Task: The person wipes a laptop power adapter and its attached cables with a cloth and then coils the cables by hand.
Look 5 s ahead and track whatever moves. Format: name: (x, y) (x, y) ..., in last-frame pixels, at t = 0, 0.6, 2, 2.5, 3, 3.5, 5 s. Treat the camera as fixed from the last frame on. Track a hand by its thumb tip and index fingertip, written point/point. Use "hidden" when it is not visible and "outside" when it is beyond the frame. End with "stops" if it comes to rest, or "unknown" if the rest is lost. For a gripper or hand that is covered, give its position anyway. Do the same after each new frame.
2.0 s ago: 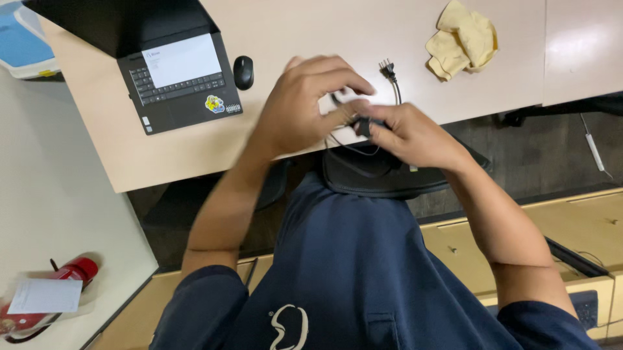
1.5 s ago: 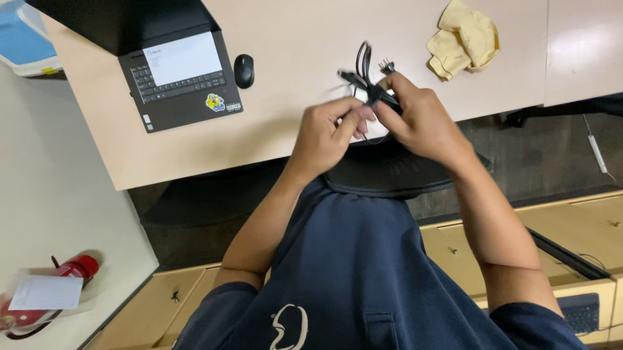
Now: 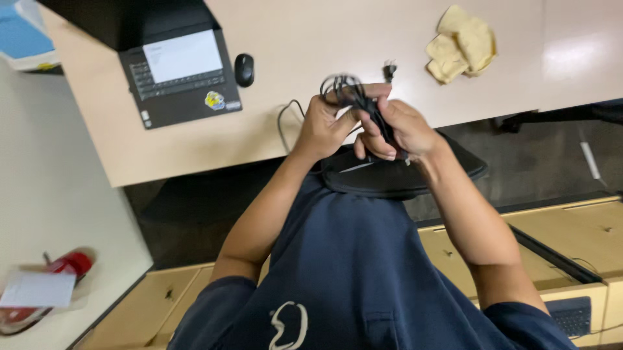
black power adapter with cables: (372, 112) (345, 102) (293, 71) (328, 92) (346, 113) (291, 60) (364, 85)
left hand: (366, 113)/(375, 100) (340, 73)/(335, 63) (287, 53)/(317, 47) (338, 91)/(326, 106) (349, 112)/(359, 98) (286, 37)/(303, 35) (367, 83)/(362, 68)
right hand: (389, 92)/(377, 131) (350, 125)/(339, 95) (339, 98)/(334, 93) (384, 47)/(381, 57) (370, 30)/(367, 48) (361, 92)/(331, 124) (357, 122)/(360, 67)

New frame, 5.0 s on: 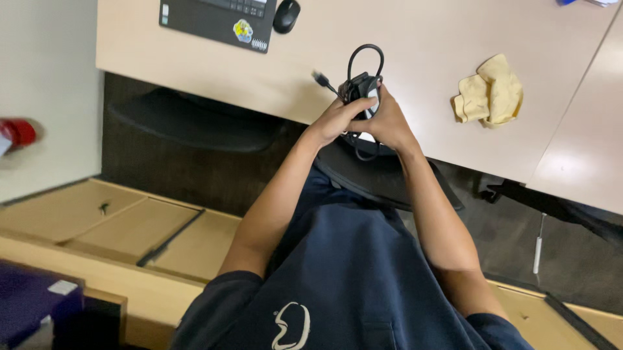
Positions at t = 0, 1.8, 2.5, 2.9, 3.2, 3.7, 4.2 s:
black power adapter with cables: (364, 97) (333, 27) (331, 31) (323, 20) (319, 15) outside outside
dark gray Lenovo laptop: (220, 17) outside outside outside outside outside outside
left hand: (367, 97)/(368, 81) outside (212, 6)/outside (225, 24)/(230, 20) (230, 28)/(231, 21) outside outside
right hand: (343, 128)/(368, 79) (324, 27)/(337, 19) (320, 32)/(335, 26) (309, 18)/(329, 13) (305, 14)/(326, 7) outside outside

